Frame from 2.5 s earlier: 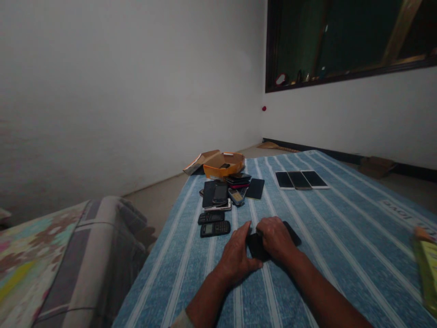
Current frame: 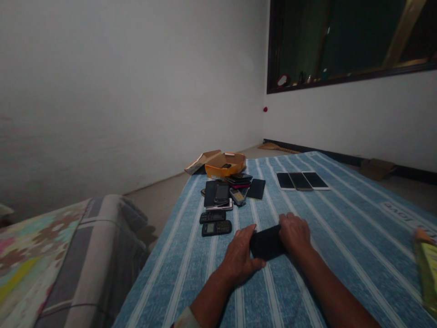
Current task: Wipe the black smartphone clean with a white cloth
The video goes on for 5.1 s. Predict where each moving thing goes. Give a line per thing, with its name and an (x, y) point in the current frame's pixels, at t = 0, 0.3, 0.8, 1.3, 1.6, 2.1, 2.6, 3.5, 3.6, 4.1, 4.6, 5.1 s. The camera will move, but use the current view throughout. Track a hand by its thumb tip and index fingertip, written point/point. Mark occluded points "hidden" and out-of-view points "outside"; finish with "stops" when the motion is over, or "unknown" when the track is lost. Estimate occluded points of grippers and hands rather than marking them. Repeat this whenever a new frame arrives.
small white cloth: hidden hidden (282, 224) (288, 226) (292, 231) (291, 232) (292, 229) (282, 218) (281, 216) (280, 214) (282, 216) (283, 218)
left hand: (262, 266)/(257, 225) (263, 266)/(258, 226) (263, 267)/(257, 226) (263, 267)/(257, 227) (263, 267)/(256, 226) (262, 265)/(256, 226) (263, 264)/(257, 227) (274, 262)/(263, 232) stops
right hand: (287, 225)/(283, 225) (290, 226)/(285, 226) (290, 223)/(284, 224) (296, 231)/(290, 229) (299, 234)/(293, 234) (299, 236)/(293, 235) (296, 231)/(292, 232) (289, 220)/(282, 216) (288, 219)/(281, 215) (285, 215)/(278, 212) (287, 216)/(282, 215) (287, 218)/(284, 222)

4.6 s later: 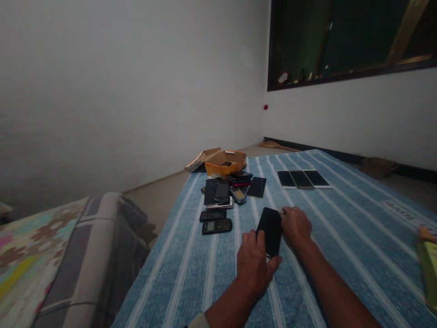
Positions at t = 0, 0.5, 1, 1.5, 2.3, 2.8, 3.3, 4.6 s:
small white cloth: (283, 214) (284, 216) (282, 218) (280, 228) (278, 242) (277, 248) (277, 256) (269, 253)
left hand: (276, 260)/(265, 233) (276, 259)/(264, 233) (275, 259)/(265, 232) (274, 258)/(264, 234) (275, 259)/(265, 234) (277, 268)/(267, 234) (280, 279)/(266, 232) (273, 269)/(265, 231)
right hand: (287, 214)/(283, 213) (288, 216)/(284, 220) (284, 219)/(284, 224) (282, 228)/(281, 234) (284, 244)/(280, 250) (284, 249)/(280, 254) (287, 256)/(281, 262) (274, 253)/(271, 255)

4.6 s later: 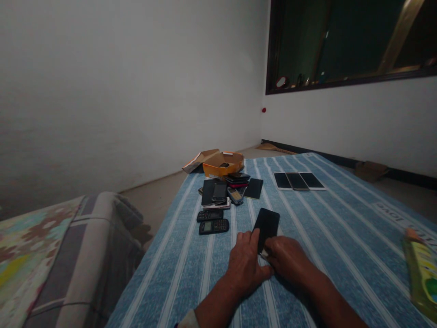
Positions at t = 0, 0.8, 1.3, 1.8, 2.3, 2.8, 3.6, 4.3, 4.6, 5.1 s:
black smartphone: (266, 231) (266, 231) (267, 231) (266, 231) (266, 230) (266, 230) (265, 230) (270, 234) (272, 237) (273, 240)
small white cloth: (264, 253) (258, 250) (260, 251) (260, 251) (262, 251) (259, 243) (261, 237) (259, 234) (267, 229) (259, 233)
left hand: (268, 269)/(261, 232) (263, 258)/(260, 230) (266, 261)/(259, 229) (266, 262)/(260, 228) (265, 262)/(261, 230) (264, 262)/(259, 228) (264, 254)/(260, 230) (261, 256)/(258, 228) (259, 262)/(257, 228) (258, 263)/(260, 229)
right hand: (270, 253)/(267, 255) (265, 249)/(260, 249) (266, 249)/(262, 251) (268, 251)/(263, 252) (267, 250)/(263, 251) (261, 243)/(258, 244) (266, 243)/(262, 247) (263, 240)/(259, 244) (272, 235)/(267, 239) (264, 239)/(259, 243)

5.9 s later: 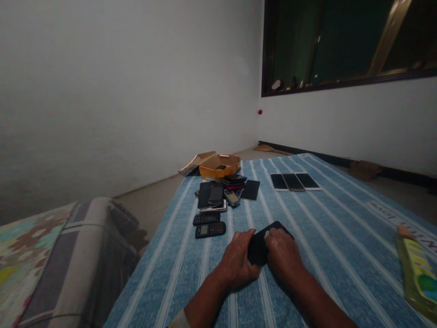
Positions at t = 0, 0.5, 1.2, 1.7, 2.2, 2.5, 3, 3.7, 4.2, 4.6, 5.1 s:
small white cloth: (267, 235) (271, 238) (257, 249) (266, 245) (251, 254) (259, 245) (269, 232) (257, 235) (270, 227) (257, 237) (273, 232)
right hand: (272, 243)/(267, 247) (276, 244)/(272, 250) (265, 256)/(259, 262) (275, 248)/(269, 255) (258, 261)/(249, 267) (252, 260)/(239, 260) (275, 239)/(268, 243) (258, 245)/(249, 243) (277, 234)/(269, 235) (260, 248)/(252, 243) (280, 238)/(272, 242)

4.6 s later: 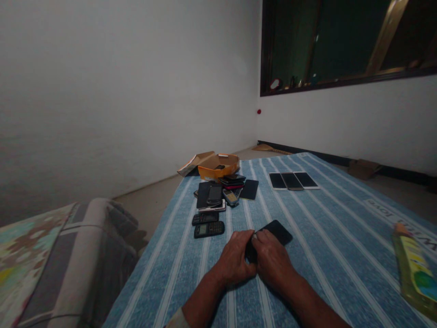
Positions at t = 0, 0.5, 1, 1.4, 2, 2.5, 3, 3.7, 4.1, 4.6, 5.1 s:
small white cloth: (255, 236) (271, 231) (268, 237) (256, 247) (285, 230) (261, 236) (273, 228) (256, 239) (263, 234) stops
right hand: (258, 247)/(250, 242) (279, 237)/(270, 241) (273, 244)/(267, 248) (262, 252)/(256, 257) (293, 234)/(285, 237) (269, 240)/(262, 245) (279, 234)/(272, 237) (263, 242)/(256, 243) (270, 238)/(263, 239) (268, 238)/(262, 240) (269, 242)/(262, 244)

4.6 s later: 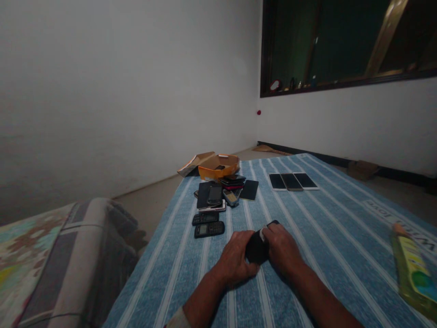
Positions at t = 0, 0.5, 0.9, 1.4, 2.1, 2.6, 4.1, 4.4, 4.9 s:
small white cloth: (262, 234) (262, 237) (252, 250) (265, 247) (261, 251) (257, 248) (247, 251) (248, 251) (247, 244)
left hand: (255, 264)/(259, 239) (255, 263)/(258, 238) (254, 265)/(257, 237) (256, 264)/(259, 238) (257, 266)/(259, 237) (260, 265)/(259, 237) (244, 253)/(254, 233) stops
right hand: (268, 238)/(262, 240) (268, 242)/(262, 244) (262, 257)/(254, 260) (276, 252)/(267, 255) (270, 258)/(262, 261) (265, 256)/(259, 257) (251, 260)/(246, 263) (252, 258)/(246, 261) (251, 251)/(246, 250)

